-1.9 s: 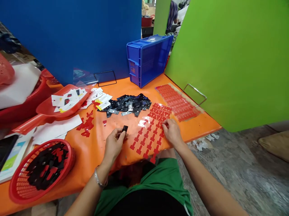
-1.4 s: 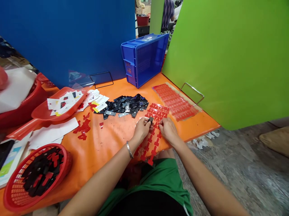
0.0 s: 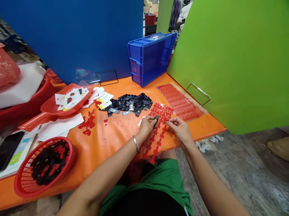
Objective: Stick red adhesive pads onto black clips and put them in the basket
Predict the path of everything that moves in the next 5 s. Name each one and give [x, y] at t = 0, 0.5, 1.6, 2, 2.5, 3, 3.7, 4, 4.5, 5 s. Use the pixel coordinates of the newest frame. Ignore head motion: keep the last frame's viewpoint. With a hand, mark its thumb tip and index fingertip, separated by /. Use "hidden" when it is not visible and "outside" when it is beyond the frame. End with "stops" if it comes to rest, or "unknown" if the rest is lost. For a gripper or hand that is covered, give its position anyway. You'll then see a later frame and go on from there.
black clip: [156, 118] [145, 136] [145, 136] [144, 136] [145, 136] [145, 137] [145, 137] [146, 137] [64, 138] hidden
red adhesive pad: [166, 122] [147, 138] [145, 138] [145, 138] [146, 136] [146, 134] [146, 134] [147, 136] [66, 135] hidden
left hand: [156, 121]/[156, 121] [147, 142]/[147, 136] [145, 142]/[147, 136] [147, 142]/[147, 136] [146, 138]/[148, 136] [146, 139]/[147, 136] [147, 138]/[147, 137] [147, 138]/[148, 137] [61, 141]/[64, 136] [67, 147]/[73, 141]
right hand: [166, 121]/[170, 122] [147, 137]/[151, 135] [145, 137]/[149, 136] [145, 137]/[149, 136] [148, 136]/[148, 136] [147, 134]/[149, 135] [146, 134]/[152, 128] [147, 132]/[148, 137] [140, 133]/[141, 135] [117, 113]/[117, 114]

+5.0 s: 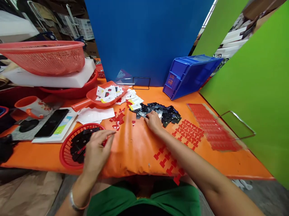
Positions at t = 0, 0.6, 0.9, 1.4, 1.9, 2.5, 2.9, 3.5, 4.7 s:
black clip: hidden [143, 137] [155, 143] [163, 142] [173, 129] [176, 125] [177, 125] [168, 147] [168, 148]
red adhesive pad: hidden hidden hidden hidden hidden hidden [191, 129] [172, 150] [169, 150]
left hand: [112, 135]/[115, 132] [138, 135]/[141, 137] [158, 146]/[154, 145] [167, 144]/[162, 143] [174, 130]/[174, 131] [178, 127]/[179, 126] [179, 127]/[179, 126] [170, 154]/[170, 149] [169, 154]/[170, 149]
right hand: [147, 118]/[146, 118] [152, 137]/[148, 138] [166, 144]/[162, 142] [189, 133]/[186, 134] [185, 130]/[184, 131] [186, 131]/[184, 130] [192, 129]/[193, 131] [173, 149]/[176, 149] [170, 150]/[173, 150]

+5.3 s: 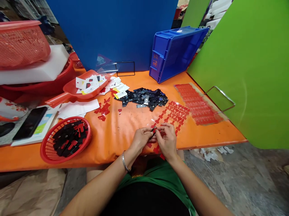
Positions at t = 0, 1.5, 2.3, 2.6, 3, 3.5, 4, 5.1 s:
white and yellow card: [121, 94] [121, 94] [121, 94] [121, 94] [121, 94] [121, 94] [121, 94] [119, 101]
left hand: [154, 133]/[155, 131] [157, 132]/[156, 132] [74, 130]/[79, 124] [97, 134]/[101, 128] [119, 137]/[125, 134] [120, 138]/[126, 135] [122, 137]/[127, 134] [115, 102]/[115, 96]
right hand: [157, 130]/[157, 130] [156, 125]/[157, 131] [149, 128]/[151, 131] [133, 113]/[132, 116] [120, 101]/[122, 99] [130, 103]/[132, 105] [127, 94]/[124, 91] [140, 107]/[134, 108]

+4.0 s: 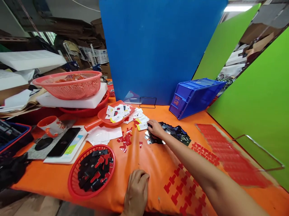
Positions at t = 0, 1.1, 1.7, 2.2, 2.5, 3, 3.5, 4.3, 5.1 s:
black clip: hidden hidden [162, 159] [160, 178] [162, 173] [158, 169] [152, 167] [152, 165] [180, 152]
white and yellow card: [142, 127] [141, 132] [138, 133] stops
left hand: [144, 179]/[150, 176] [138, 134]/[138, 127] [166, 163]/[165, 158] [163, 171]/[162, 173] [157, 165]/[158, 171] [159, 172]/[158, 167] [151, 167]/[152, 165] [148, 167]/[149, 163] [182, 153]/[180, 153]
right hand: [149, 126]/[147, 123] [164, 145]/[158, 145] [166, 160]/[165, 156] [166, 167]/[163, 167] [169, 167]/[167, 168] [166, 185]/[161, 182] [164, 173]/[158, 163] [161, 172]/[155, 161] [200, 150]/[198, 151]

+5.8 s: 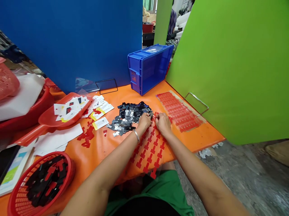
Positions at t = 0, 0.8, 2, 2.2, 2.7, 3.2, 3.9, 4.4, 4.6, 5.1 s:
black clip: [141, 130] [144, 134] [141, 144] [141, 144] [141, 144] [141, 145] [141, 144] [139, 149] [103, 146] hidden
red adhesive pad: [156, 116] [154, 129] [142, 145] [142, 145] [142, 144] [142, 141] [142, 142] [142, 145] [104, 144] hidden
right hand: [158, 118]/[156, 118] [153, 130]/[156, 129] [142, 144]/[146, 143] [143, 144]/[146, 143] [145, 145]/[144, 144] [145, 141]/[145, 142] [141, 142]/[145, 139] [146, 137]/[144, 142] [142, 141]/[142, 143] [133, 131]/[132, 130]

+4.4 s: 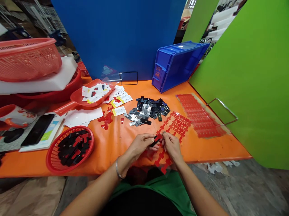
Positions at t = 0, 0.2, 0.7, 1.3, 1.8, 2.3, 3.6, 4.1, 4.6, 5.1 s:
black clip: [155, 142] [125, 129] hidden hidden hidden hidden hidden hidden hidden hidden
black clip: hidden hidden hidden [140, 135] [135, 134] [136, 134] [175, 115] [174, 114] [160, 135] [156, 140]
red adhesive pad: [158, 139] [126, 128] hidden hidden hidden hidden hidden hidden hidden hidden
red adhesive pad: hidden hidden hidden hidden hidden hidden [180, 119] [185, 119] [181, 122] [158, 139]
left hand: [156, 138]/[156, 138] [123, 131]/[124, 129] [83, 132]/[84, 129] [145, 135]/[145, 138] [134, 134]/[135, 134] [135, 134]/[136, 133] [177, 117]/[175, 118] [176, 116]/[175, 116] [163, 139]/[163, 136] [158, 145]/[159, 142]
right hand: [163, 132]/[160, 137] [158, 135]/[157, 138] [150, 124]/[148, 123] [143, 145]/[141, 145] [143, 139]/[138, 131] [147, 135]/[144, 127] [182, 122]/[178, 122] [186, 121]/[185, 121] [180, 123]/[182, 124] [159, 140]/[162, 140]

